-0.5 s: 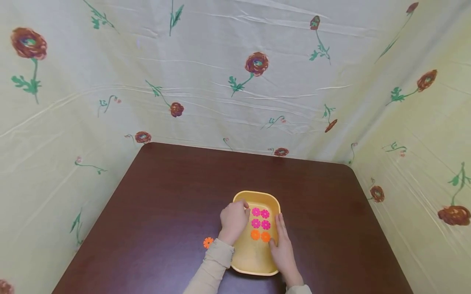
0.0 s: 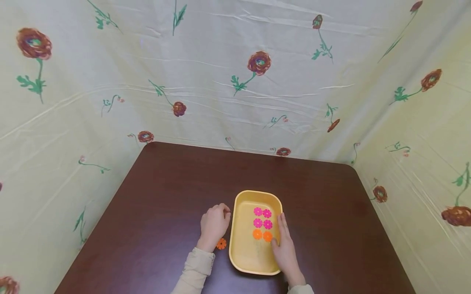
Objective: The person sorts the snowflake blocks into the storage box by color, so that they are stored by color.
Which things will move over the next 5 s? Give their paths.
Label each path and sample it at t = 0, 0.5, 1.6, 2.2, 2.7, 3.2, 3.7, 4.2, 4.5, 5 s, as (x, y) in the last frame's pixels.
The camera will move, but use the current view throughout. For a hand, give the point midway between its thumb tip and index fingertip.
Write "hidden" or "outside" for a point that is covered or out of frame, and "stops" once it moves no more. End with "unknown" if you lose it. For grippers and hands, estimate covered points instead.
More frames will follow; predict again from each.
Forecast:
orange snowflake block: (222, 244) (222, 244) (222, 241) (222, 229) (239, 217) (264, 215) (267, 230) (266, 244) (268, 246) (268, 249)
left hand: (222, 211) (215, 230) (214, 241) (215, 227) (232, 212) (256, 210) (258, 222) (259, 234) stops

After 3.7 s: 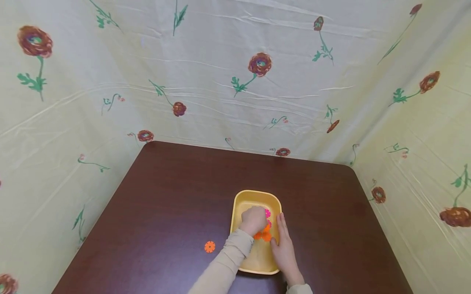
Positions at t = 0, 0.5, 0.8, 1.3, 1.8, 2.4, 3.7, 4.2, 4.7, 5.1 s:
orange snowflake block: (266, 229) (265, 244) (267, 246) stops
left hand: (258, 222) (258, 234) (259, 235) (260, 236) (258, 234) (254, 218) (215, 220) (208, 235) (206, 244) (204, 245)

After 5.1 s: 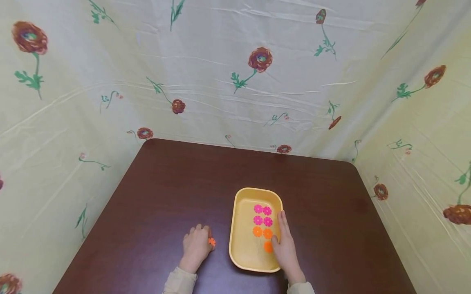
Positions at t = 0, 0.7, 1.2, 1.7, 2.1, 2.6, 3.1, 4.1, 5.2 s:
orange snowflake block: (212, 242) (210, 240) (215, 231) (234, 216) (248, 214) (260, 222) (259, 236) (258, 245) hidden
left hand: (205, 243) (202, 241) (208, 226) (226, 211) (240, 209) (250, 215) (252, 226) (249, 235) unknown

